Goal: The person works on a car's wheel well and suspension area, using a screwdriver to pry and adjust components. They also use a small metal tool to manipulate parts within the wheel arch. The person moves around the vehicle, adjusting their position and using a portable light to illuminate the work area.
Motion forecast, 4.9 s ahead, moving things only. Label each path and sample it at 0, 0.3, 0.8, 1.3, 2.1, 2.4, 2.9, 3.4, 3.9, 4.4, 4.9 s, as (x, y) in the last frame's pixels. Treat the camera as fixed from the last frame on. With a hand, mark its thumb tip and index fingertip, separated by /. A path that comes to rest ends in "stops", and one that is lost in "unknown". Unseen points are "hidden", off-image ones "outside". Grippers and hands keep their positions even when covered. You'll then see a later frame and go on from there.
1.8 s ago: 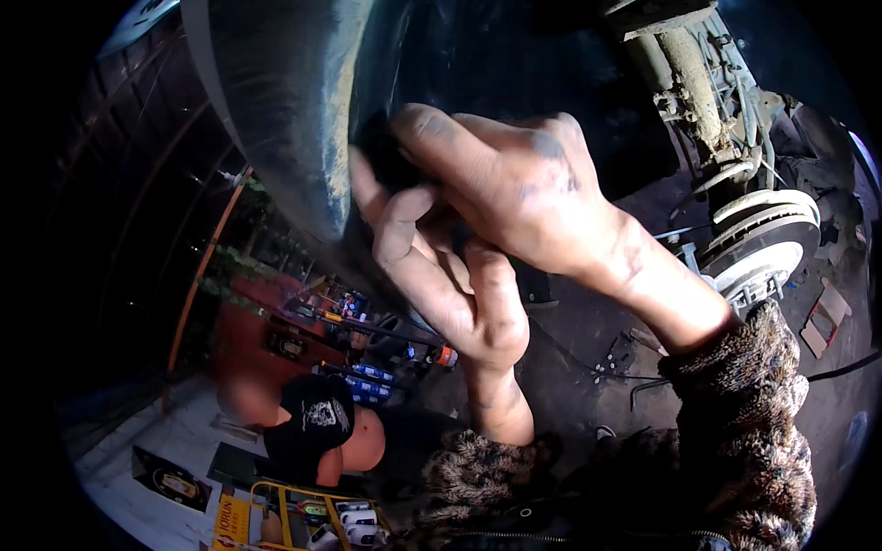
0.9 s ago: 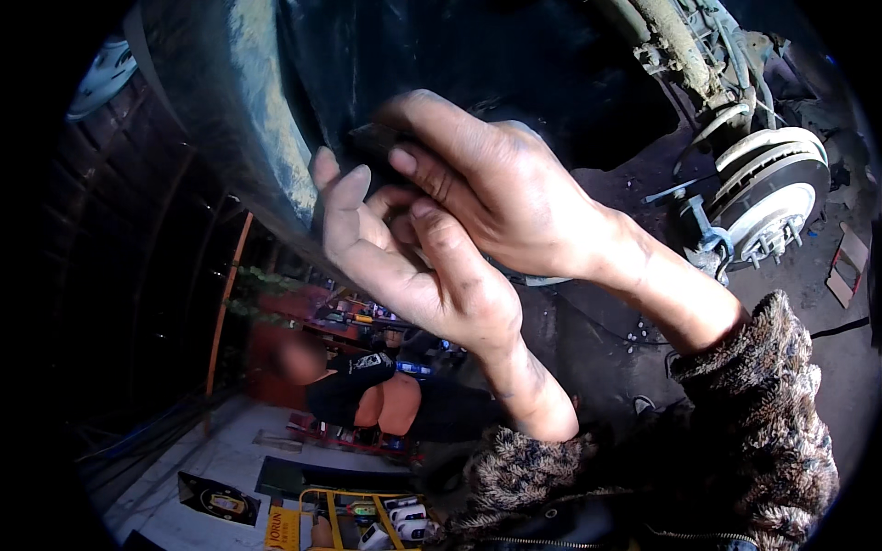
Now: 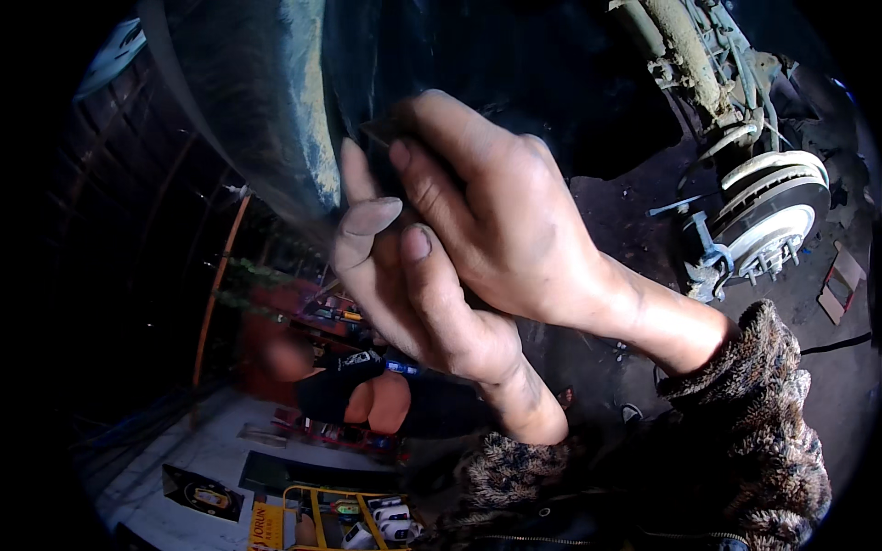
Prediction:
small flat metal blade: (378, 131) (376, 129) (372, 125) (372, 118) (367, 116) (370, 116) (372, 123) (390, 134) (380, 131) (375, 125) (369, 119)
left hand: (408, 243)/(378, 190) (402, 251)/(397, 205) (392, 240)/(397, 198) (395, 240)/(406, 221) (390, 250)/(406, 218) (387, 248)/(401, 212) (379, 249)/(393, 208) (393, 222)/(403, 197) (391, 228)/(405, 195) (401, 224)/(402, 206) (389, 221)/(405, 201)
right hand: (405, 176)/(418, 148) (405, 190)/(421, 149) (398, 139)/(396, 170) (400, 160)/(390, 131) (389, 145)/(396, 141) (395, 148)/(398, 143) (393, 126)/(393, 152) (425, 184)/(444, 152) (413, 182)/(430, 148) (440, 149)/(427, 112) (398, 129)/(412, 188)

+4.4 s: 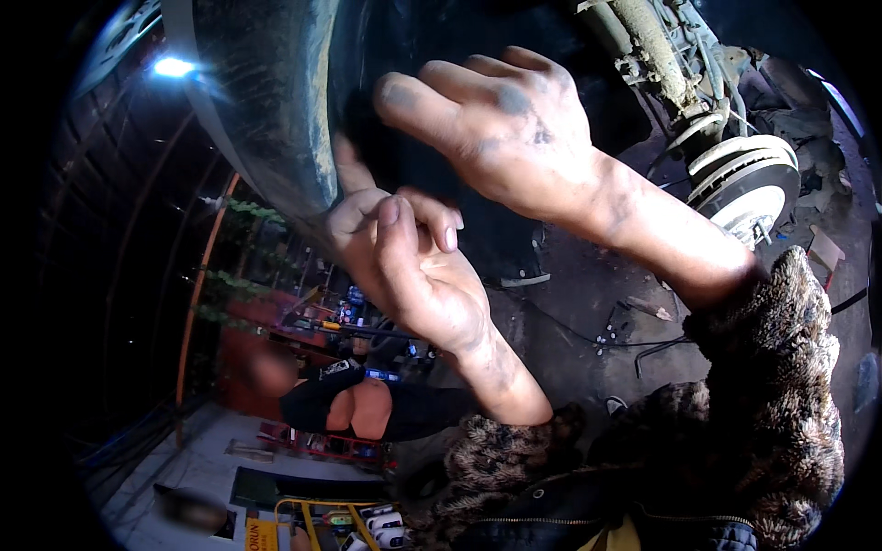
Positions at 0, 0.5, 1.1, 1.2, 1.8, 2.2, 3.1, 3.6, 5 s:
small flat metal blade: (361, 120) (356, 114) (351, 115) (354, 115) (355, 122) (355, 126) (359, 107) (401, 108) hidden
left hand: (385, 209)/(385, 194) (374, 208)/(388, 191) (380, 217)/(390, 197) (381, 218)/(395, 196) (385, 217)/(392, 201) (386, 212)/(395, 205) (397, 208)/(397, 206) (420, 205)/(420, 187) (417, 199)/(415, 177)
right hand: (419, 144)/(408, 108) (382, 124)/(395, 176) (388, 149)/(404, 139) (370, 122)/(386, 151) (397, 130)/(398, 101) (364, 117)/(386, 172) (370, 115)/(395, 133) (419, 95)/(431, 154) (442, 123)/(426, 98)

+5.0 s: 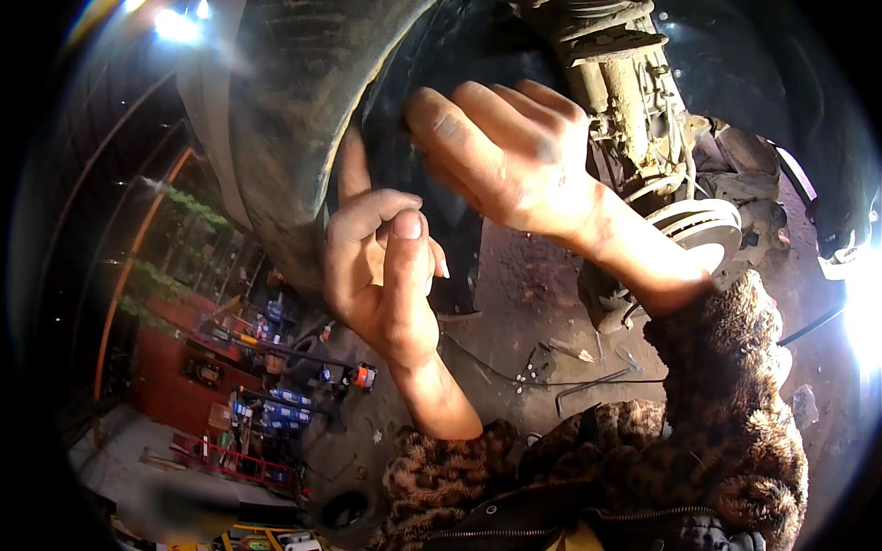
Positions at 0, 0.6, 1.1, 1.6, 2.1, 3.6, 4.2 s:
small flat metal blade: hidden hidden hidden (370, 114) (375, 119) (577, 194) hidden
left hand: (404, 220)/(403, 197) (400, 219)/(397, 195) (397, 217)/(396, 193) (397, 215)/(394, 189) (394, 220)/(397, 194) (463, 200)/(465, 185) (633, 316)/(641, 324)
right hand: (438, 147)/(435, 118) (438, 142)/(422, 116) (439, 141)/(422, 112) (396, 145)/(399, 133) (398, 111)/(410, 175) (599, 199)/(558, 236) (651, 406)/(644, 386)

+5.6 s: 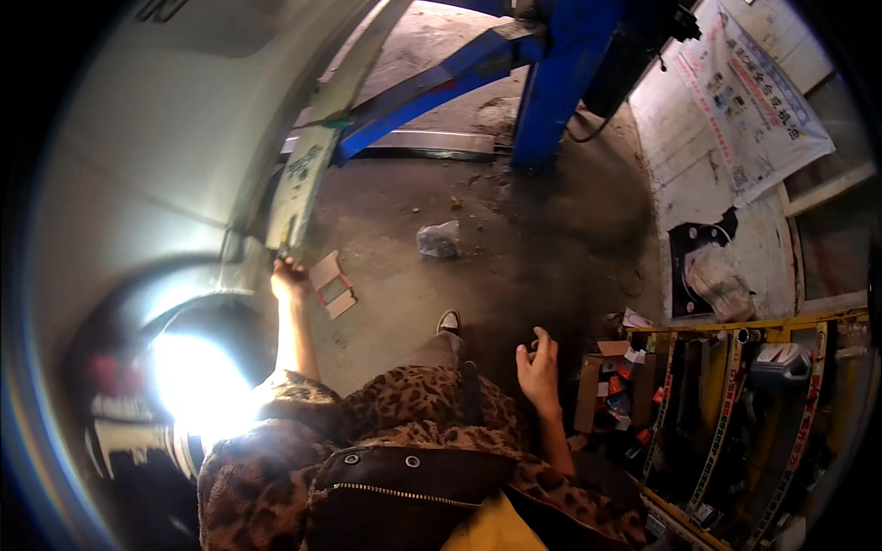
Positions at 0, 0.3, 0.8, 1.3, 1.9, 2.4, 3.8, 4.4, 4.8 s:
thin metal pick tool: hidden hidden hidden hidden hidden hidden hidden (660, 151) (674, 134)
left hand: (275, 258)/(281, 257) (278, 259)/(286, 262) (386, 260)/(386, 281) (533, 217)/(528, 223) (546, 202)/(547, 202) (571, 188)/(568, 188) (738, 239)/(731, 250) (647, 135)/(644, 147) (665, 145)/(663, 151)
right hand: (522, 347)/(537, 329) (522, 318)/(538, 305) (525, 290)/(529, 286) (612, 388)/(605, 391) (667, 370)/(656, 365) (721, 369)/(721, 366) (744, 263)/(738, 267) (681, 155)/(678, 156) (664, 161)/(660, 163)

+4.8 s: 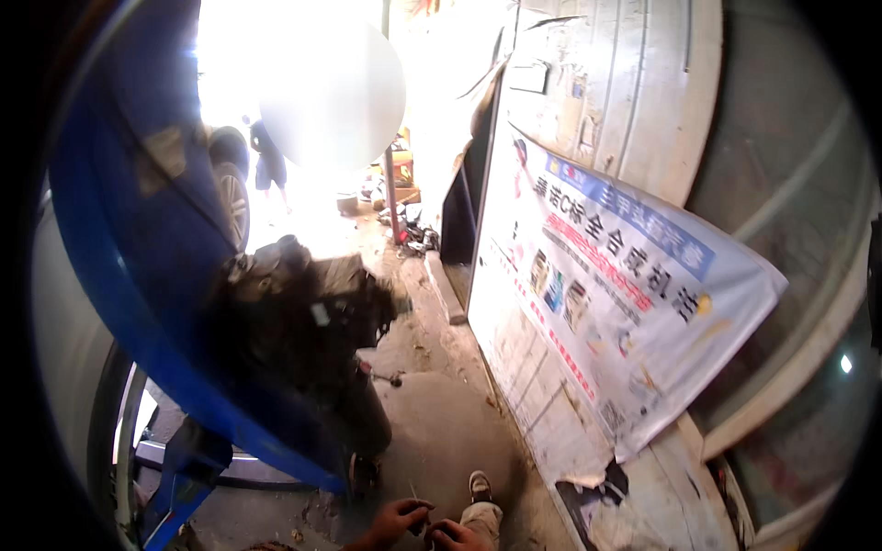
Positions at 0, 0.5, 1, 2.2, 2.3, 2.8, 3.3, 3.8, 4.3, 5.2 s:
thin metal pick tool: (412, 518) (457, 435) (446, 462) outside hidden hidden hidden hidden hidden hidden
left hand: (424, 510)/(431, 510) (448, 424)/(449, 424) (438, 455)/(439, 453) unknown
right hand: (432, 532)/(430, 530) (469, 439)/(459, 440) (451, 459)/(449, 466) outside unknown

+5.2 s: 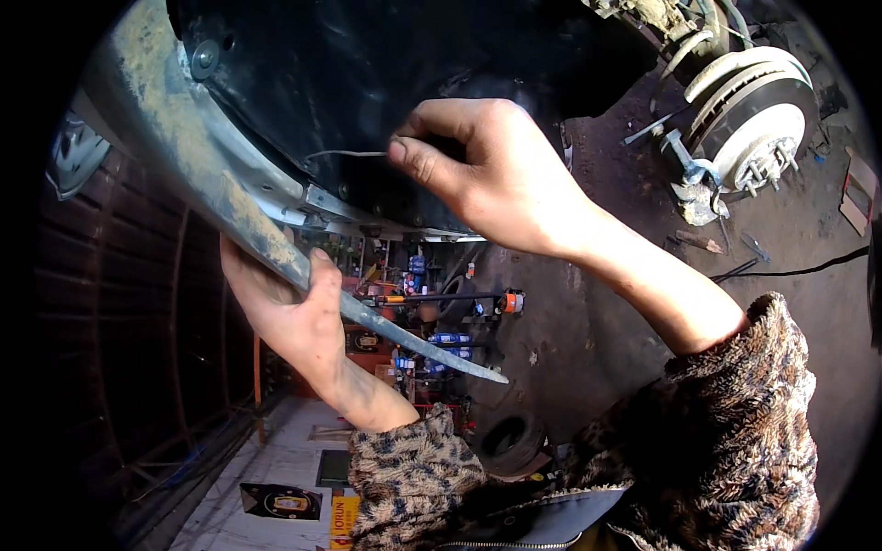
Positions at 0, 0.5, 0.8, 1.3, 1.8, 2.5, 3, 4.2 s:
thin metal pick tool: (354, 153) (332, 238) (165, 301) (172, 245) (188, 236) (192, 208) (201, 208) hidden
dark plastic wheel arch trim: (186, 152) (190, 140) (271, 24) (323, 137) (362, 288) (336, 249) (429, 161) (422, 175)
left hand: (316, 254)/(232, 221) (298, 269)/(211, 244) (303, 244)/(189, 249) (276, 286)/(203, 264) (220, 378)/(197, 349) (269, 470)/(217, 433) (340, 92)/(341, 50) (307, 104)/(354, 62)
right hand: (409, 151)/(414, 155) (416, 244)/(397, 231) (154, 310)/(125, 324) (134, 260)/(127, 266) (143, 278)/(142, 272) (169, 228)/(163, 203) (175, 227)/(171, 200) (188, 242)/(174, 223)

